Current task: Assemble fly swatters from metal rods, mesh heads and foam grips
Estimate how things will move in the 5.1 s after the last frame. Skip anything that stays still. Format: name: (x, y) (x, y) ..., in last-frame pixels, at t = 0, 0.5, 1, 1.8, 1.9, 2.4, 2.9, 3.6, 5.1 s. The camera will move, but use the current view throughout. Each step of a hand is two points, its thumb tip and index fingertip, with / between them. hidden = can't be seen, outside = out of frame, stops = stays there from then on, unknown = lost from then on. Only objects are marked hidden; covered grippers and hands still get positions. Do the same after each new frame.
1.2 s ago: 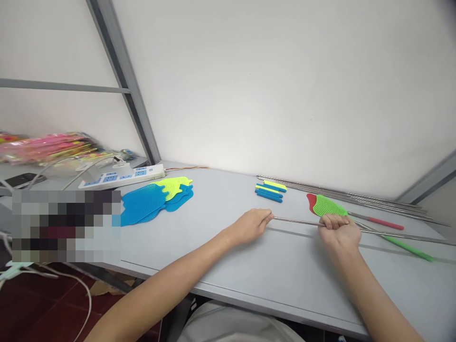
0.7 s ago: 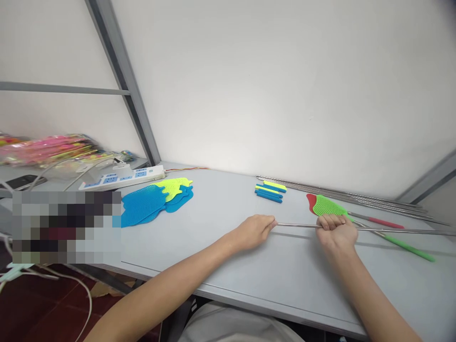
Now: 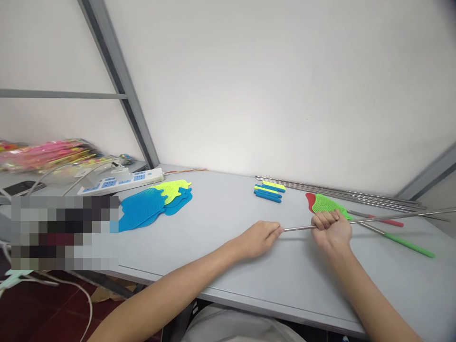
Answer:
long silver metal rod: (363, 219) (362, 221) (362, 221) (361, 214) (363, 214) (373, 212) (370, 208) (369, 199) (371, 200)
left hand: (283, 230)/(273, 240) (284, 231)/(281, 235) (278, 226)/(273, 238) (282, 231)/(279, 243) (283, 230)/(279, 240) (278, 227)/(274, 236) (282, 233)/(275, 242) (284, 234)/(277, 249) (286, 233)/(279, 249)
right hand: (333, 211)/(338, 221) (335, 210)/(338, 218) (326, 206)/(329, 218) (336, 201)/(336, 217) (335, 202)/(335, 216) (340, 200)/(340, 212) (345, 197)/(349, 208) (342, 193)/(343, 208) (338, 196)/(337, 211)

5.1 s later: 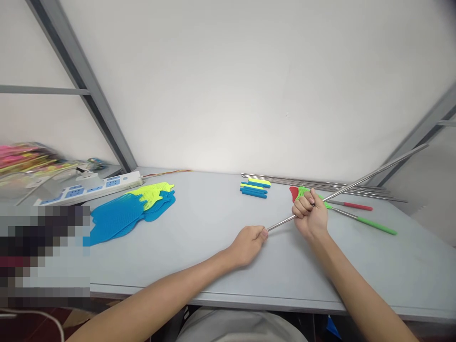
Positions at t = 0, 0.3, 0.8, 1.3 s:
long silver metal rod: (341, 192) (336, 192) (342, 189) (332, 198)

